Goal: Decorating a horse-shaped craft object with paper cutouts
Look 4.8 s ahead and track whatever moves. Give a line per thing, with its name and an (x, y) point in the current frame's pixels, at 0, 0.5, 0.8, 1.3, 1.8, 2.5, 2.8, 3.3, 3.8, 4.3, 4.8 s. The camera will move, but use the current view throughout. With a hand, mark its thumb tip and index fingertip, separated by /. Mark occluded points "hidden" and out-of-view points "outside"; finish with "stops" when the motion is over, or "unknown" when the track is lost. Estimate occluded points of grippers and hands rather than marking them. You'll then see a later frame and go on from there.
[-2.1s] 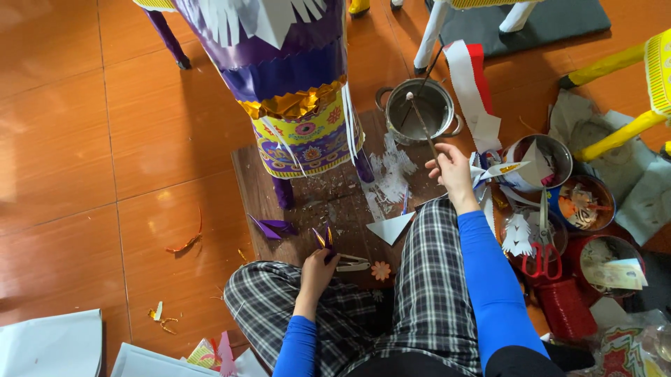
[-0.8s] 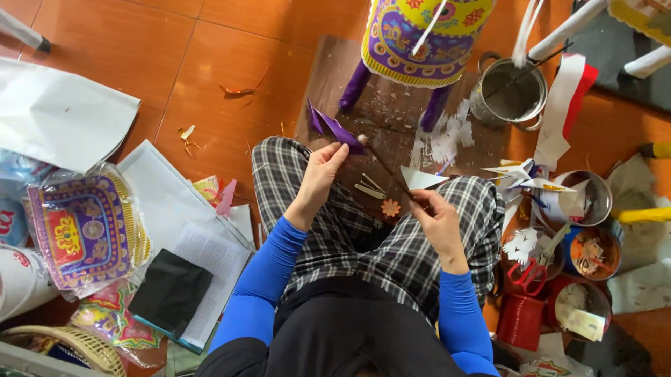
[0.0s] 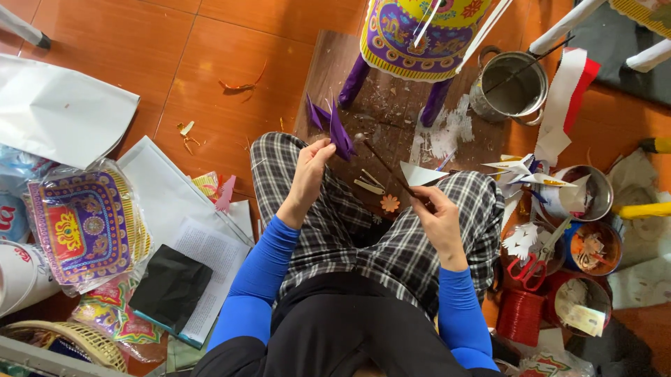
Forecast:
wooden glue stick: (389, 170) (395, 171) (393, 172) (417, 167) (485, 155) (611, 134) stops
purple and gold paper ear: (339, 134) (338, 136) (335, 132) (341, 115) (377, 137) (409, 132) (395, 113) outside hidden hidden hidden
purple and gold paper ear: (344, 138) (343, 138) (340, 134) (348, 120) (383, 142) (423, 137) (488, 116) hidden hidden hidden hidden
left hand: (335, 142)/(345, 146) (334, 145)/(342, 153) (329, 143)/(338, 146) (341, 131)/(344, 127) (380, 159)/(375, 161) (411, 162)/(410, 164) (390, 150)/(404, 129) outside unknown
right hand: (412, 200)/(410, 190) (412, 194)/(410, 187) (409, 196)/(407, 187) (424, 200)/(421, 189) (513, 128)/(518, 103) (424, 168)/(415, 153) (458, 145)/(458, 137) outside outside outside outside

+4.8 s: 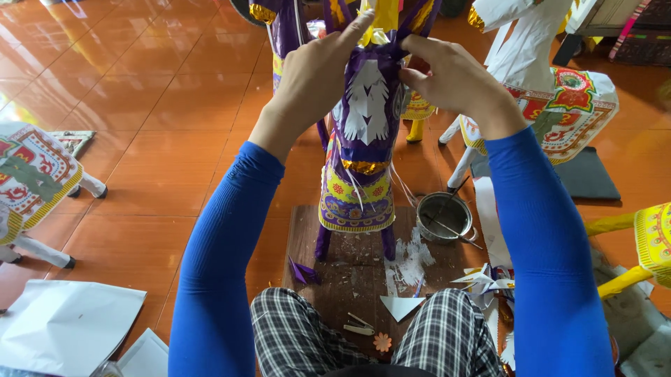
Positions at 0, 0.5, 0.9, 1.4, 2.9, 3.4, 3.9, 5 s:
purple and gold paper ear: (339, 14) (329, 28) (322, 33) (327, 38) hidden hidden hidden hidden
purple and gold paper ear: (420, 18) (412, 30) (404, 38) (404, 41) hidden hidden hidden hidden
left hand: (341, 57)/(367, 6) (337, 60)/(352, 23) (322, 75)/(341, 23) (338, 75)/(360, 33) (359, 44)/(360, 43) unknown
right hand: (404, 74)/(397, 52) (403, 77)/(393, 56) (410, 73)/(391, 59) (412, 83)/(395, 62) (406, 85)/(390, 63) (408, 81)/(398, 58) (488, 117)/(488, 126) (531, 341)/(541, 337)

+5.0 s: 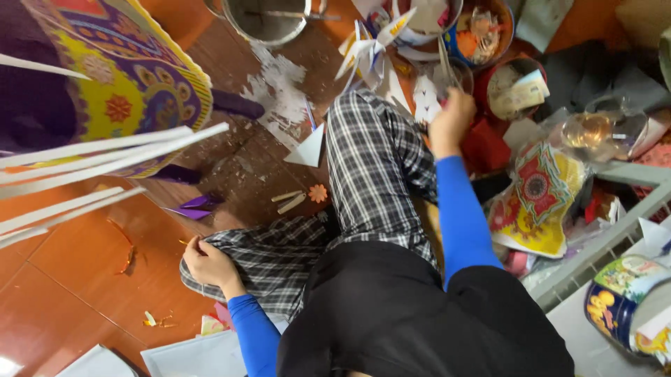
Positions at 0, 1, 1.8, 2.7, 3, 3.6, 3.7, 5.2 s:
purple and gold paper ear: hidden hidden hidden (170, 275) (172, 275) (186, 267) (190, 267) (189, 252)
red-handled scissors: (449, 89) (363, 73) (284, 199) (227, 277) (227, 280) (221, 278) (220, 281) (500, 113)
right hand: (438, 98)/(445, 89) (366, 98)/(351, 61) (311, 209)/(275, 169) (244, 285)/(233, 255) (241, 288)/(236, 259) (243, 290)/(233, 256) (240, 289)/(232, 256) (494, 128)/(506, 112)

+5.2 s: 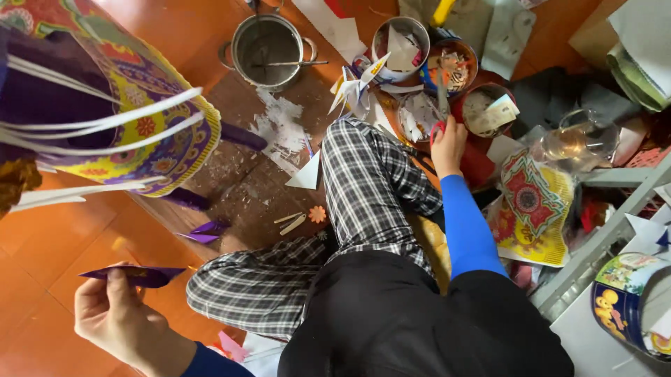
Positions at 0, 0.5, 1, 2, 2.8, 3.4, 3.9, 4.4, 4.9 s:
purple and gold paper ear: (136, 275) (118, 246) (88, 253) outside outside hidden hidden hidden outside
red-handled scissors: (441, 117) (421, 141) stops
left hand: (109, 275)/(103, 280) (106, 230)/(88, 239) (93, 286)/outside outside outside outside unknown
right hand: (439, 131)/(446, 115) (239, 185)/(229, 189) (120, 251)/(115, 258) outside (88, 146)/(41, 136) (93, 135)/(53, 123) (100, 137)/(66, 129) (95, 123)/(58, 115) outside

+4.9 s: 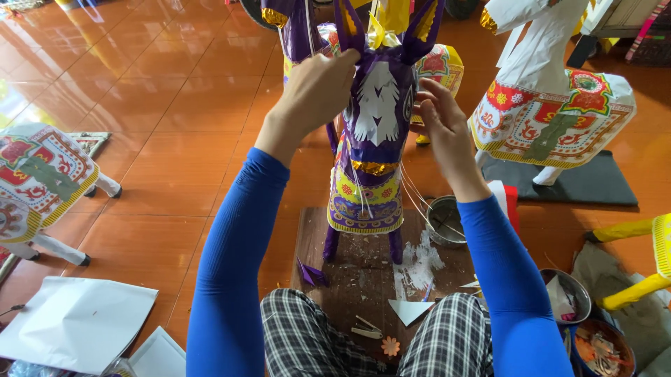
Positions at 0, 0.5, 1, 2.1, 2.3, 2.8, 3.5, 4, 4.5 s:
purple and gold paper ear: (424, 26) (424, 26) (420, 32) (411, 31) (410, 31) (418, 32) hidden hidden hidden
left hand: (352, 68)/(350, 69) (341, 78)/(349, 69) (348, 73)/(348, 76) (355, 50)/(340, 74) (358, 48)/(342, 72) (400, 37)/(382, 34) (310, 258)/(309, 257) (337, 332)/(331, 335) (346, 327)/(344, 322)
right hand: (424, 104)/(420, 81) (418, 105)/(422, 76) (395, 67)/(405, 63) (384, 95)/(398, 70) (385, 95)/(399, 69) (390, 91)/(397, 55) (408, 271)/(411, 268) (387, 336)/(392, 344) (381, 349)/(383, 345)

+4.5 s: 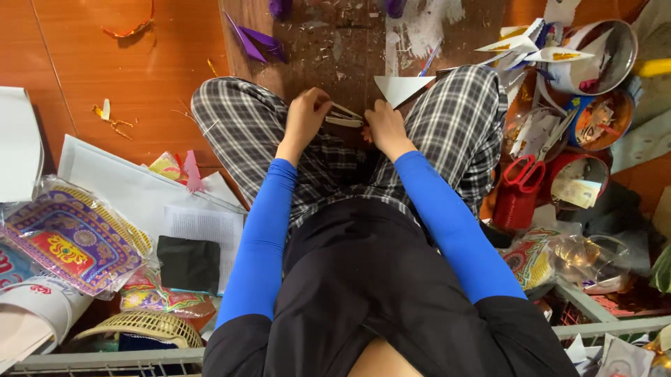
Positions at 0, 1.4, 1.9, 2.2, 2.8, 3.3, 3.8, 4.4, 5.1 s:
wooden glue stick: outside outside outside outside outside (392, 79) (362, 106) (370, 107) outside
orange paper flower cutout: hidden (369, 105) (359, 107) (357, 100) (343, 97) (326, 66) (326, 67) (327, 66) (384, 51)
left hand: (330, 105)/(328, 98) (364, 134)/(366, 126) (354, 102)/(352, 102) (350, 95)/(349, 95) (338, 101)/(336, 88) (321, 75)/(316, 60) (321, 79)/(318, 62) (321, 77)/(320, 61) (368, 69)/(373, 44)
right hand: (370, 124)/(372, 120) (371, 106)/(371, 101) (431, 34)/(434, 36) outside (473, 11)/(467, 3) (419, 110)/(415, 100) (392, 125)/(387, 118) (400, 126)/(395, 116) (424, 70)/(395, 50)

